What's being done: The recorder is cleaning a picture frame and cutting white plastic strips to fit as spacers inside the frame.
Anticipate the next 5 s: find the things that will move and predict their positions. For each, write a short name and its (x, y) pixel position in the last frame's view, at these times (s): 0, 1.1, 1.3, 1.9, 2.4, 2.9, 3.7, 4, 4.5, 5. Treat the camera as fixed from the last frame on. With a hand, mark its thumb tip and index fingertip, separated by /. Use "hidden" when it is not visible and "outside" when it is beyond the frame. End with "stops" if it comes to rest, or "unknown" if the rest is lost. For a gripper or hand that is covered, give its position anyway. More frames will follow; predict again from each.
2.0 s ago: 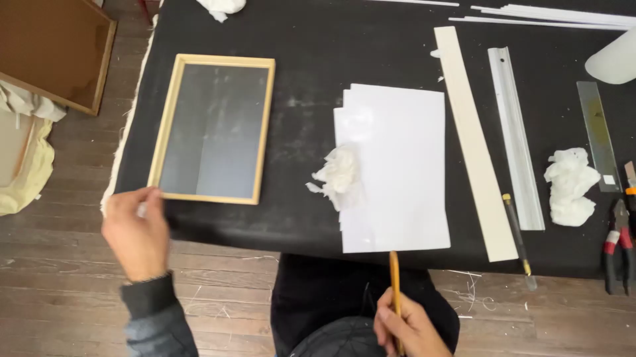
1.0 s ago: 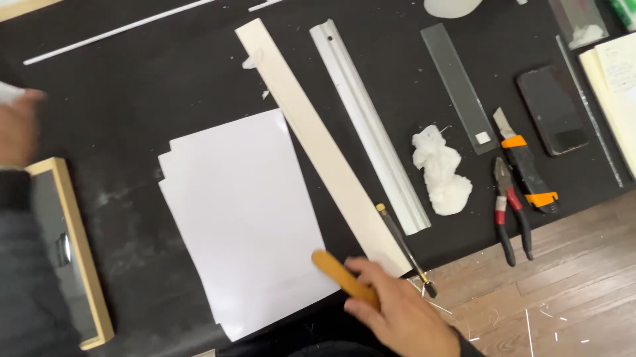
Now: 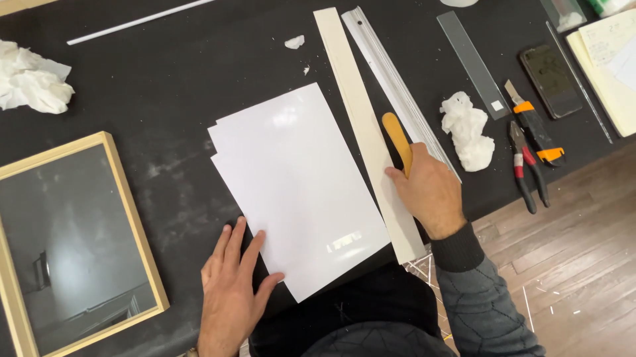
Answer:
flat brush with wooden handle: (404, 152) (445, 129) (427, 107) (435, 105) (543, 133) (443, 153) (303, 56) (297, 71) (474, 277) (382, 176)
silver metal ruler: (402, 99) (411, 99) (403, 97) (403, 77) (422, 114) stops
glass cutter with brass ends: hidden (437, 138) (422, 128) (421, 103) (443, 117) stops
crumpled white paper towel: (467, 132) (467, 132) (467, 132) (492, 117) (490, 149) stops
tiny white scrap: (306, 69) (306, 69) (306, 69) (306, 69) (306, 69) (306, 69) (290, 78) hidden hidden hidden
left hand: (280, 274)/(260, 232) (276, 270)/(255, 238) (276, 272)/(255, 238) (269, 266)/(248, 233) (271, 269)/(252, 236) (275, 264)/(254, 233) (267, 264)/(243, 232) (266, 263)/(242, 230) (250, 256)/(238, 219) (246, 249)/(235, 205)
right hand: (388, 171)/(413, 160) (437, 147)/(458, 146) (419, 123)/(437, 120) (416, 122)/(441, 107) (513, 143)/(546, 136) (436, 163)/(448, 145) (299, 67)/(314, 58) (304, 79)/(305, 69) (475, 301)/(475, 289) (370, 193)/(369, 171)

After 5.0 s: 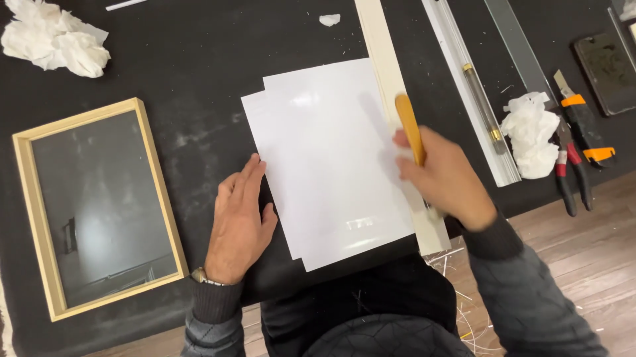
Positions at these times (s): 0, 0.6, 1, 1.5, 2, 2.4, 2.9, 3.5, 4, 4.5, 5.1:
flat brush with wooden handle: (414, 144) (371, 128) (368, 131) (275, 56) (279, 76) (306, 66) (424, 180) (451, 227) (478, 225) (424, 88) (460, 93)
stack of glossy white sheets: (331, 164) (320, 165) (317, 165) (317, 163) (318, 174) (319, 166) (321, 165) (334, 166) (331, 169) (328, 183) (328, 183)
flat cream wooden slat: (399, 104) (399, 104) (399, 104) (399, 104) (399, 104) (399, 104) (382, 115) (390, 117) (417, 121) (420, 96) (420, 96)
left hand: (268, 210)/(261, 163) (263, 217)/(248, 161) (266, 222)/(250, 162) (345, 270)/(346, 232) (343, 268)/(342, 231) (337, 260)/(326, 220) (280, 110)/(262, 84) (289, 101)/(267, 88) (286, 97)/(265, 87) (269, 92)/(253, 88) (244, 90)/(229, 90)
right hand: (400, 160)/(400, 139) (365, 146)/(364, 132) (363, 148)/(359, 132) (279, 68)/(290, 52) (286, 88)/(296, 76) (303, 83)/(317, 73) (396, 193)/(428, 166) (423, 244)/(456, 210) (445, 238)/(478, 212) (416, 119)/(440, 101) outside

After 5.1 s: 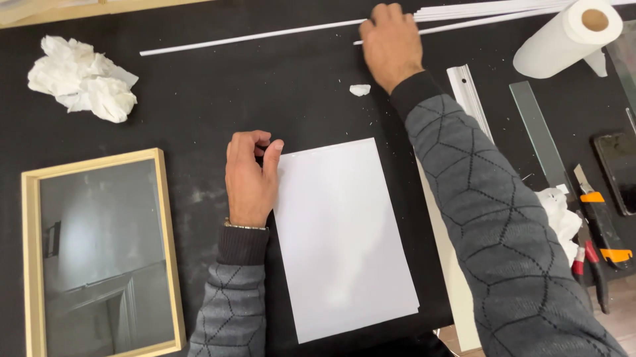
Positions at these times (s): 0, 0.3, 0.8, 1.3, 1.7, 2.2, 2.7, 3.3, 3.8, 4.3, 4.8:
flat brush with wooden handle: (487, 173) (503, 173) stops
long thin white plastic strip: hidden (446, 72) (492, 203) outside outside outside outside outside outside outside outside
left hand: (280, 143)/(266, 140) (273, 147)/(255, 127) (248, 237)/(238, 237) outside outside outside outside outside/(207, 343) outside outside outside
right hand: (368, 37)/(369, 32) (276, 131)/(276, 120) (276, 239)/(286, 223) outside outside outside outside outside outside outside outside

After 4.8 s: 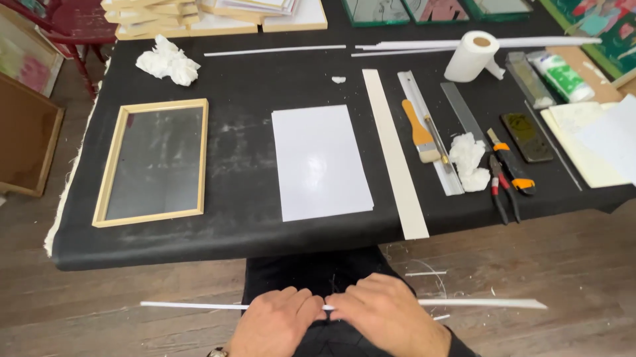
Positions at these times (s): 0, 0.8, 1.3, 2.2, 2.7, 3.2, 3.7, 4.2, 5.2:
wooden picture frame with glass: (154, 161) (154, 161) (154, 161) (154, 161) (142, 179) (175, 175) (273, 174) (276, 176) (274, 170)
long thin white plastic strip: (333, 307) (396, 276) (404, 251) (401, 153) (401, 153) (401, 153) (401, 153) (401, 153) (398, 182)
left hand: (323, 322)/(312, 315) (208, 327)/(206, 311) (123, 298)/(115, 303) (117, 270)/(101, 272) (162, 259)/(137, 252) (148, 257)/(128, 247) (199, 207)/(199, 191) (206, 212)/(204, 199) (338, 189)/(354, 159)
right hand: (332, 320)/(336, 306) (442, 277)/(443, 265) (460, 259)/(458, 250) (318, 132)/(319, 126) (195, 121)/(194, 123) (252, 132)/(250, 134) (352, 214)/(351, 206) (360, 213)/(364, 202) (403, 198)/(404, 183)

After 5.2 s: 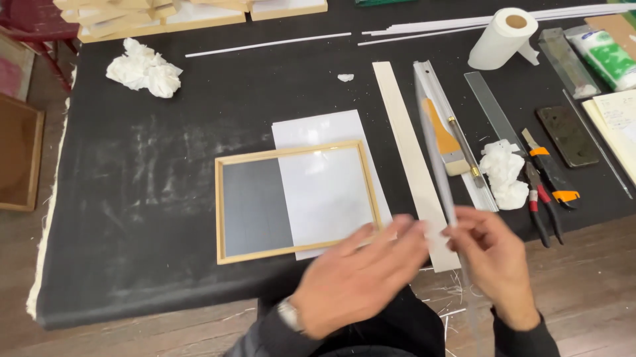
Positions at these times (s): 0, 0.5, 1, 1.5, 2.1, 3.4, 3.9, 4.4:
long thin white plastic strip: (452, 220) (472, 258) (426, 283) (448, 252) (395, 233) (413, 215) (415, 214) (406, 213)
orange and black utility knife: (550, 171) (550, 171) (550, 171) (550, 171) (550, 171) (550, 171) (532, 173) (528, 168)
left hand: (393, 263)/(415, 228) (316, 265)/(327, 243) (292, 294)/(293, 274) (235, 289)/(244, 278) (218, 274)/(202, 257) (372, 244)/(375, 233) stops
right hand: (454, 231)/(455, 212) (499, 262)/(495, 249) (465, 285)/(457, 261) (465, 259)/(462, 244) (413, 236)/(414, 227) (498, 191)/(505, 185) (533, 185)/(545, 170) (541, 167)/(538, 160)

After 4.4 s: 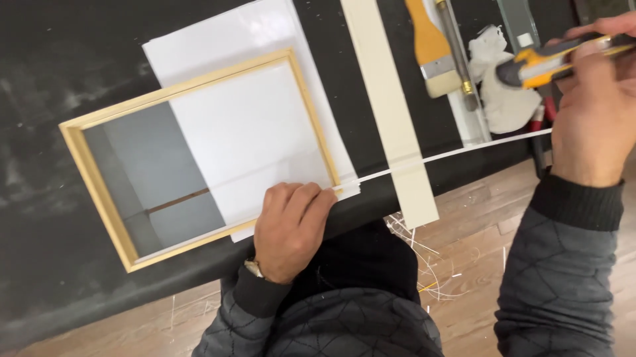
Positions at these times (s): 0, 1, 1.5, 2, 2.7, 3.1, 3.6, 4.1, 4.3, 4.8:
long thin white plastic strip: (373, 177) (472, 156) (461, 164) (382, 174) (374, 168) (372, 169) (371, 171) stops
orange and black utility knife: (566, 58) (366, 134) (342, 140) (370, 263) (366, 254) stops
right hand: (588, 57)/(587, 41) (331, 171)/(339, 147) (326, 177)/(357, 170) (346, 241)/(355, 217) (346, 239)/(357, 217) (347, 240)/(355, 216) (347, 240)/(355, 217) stops

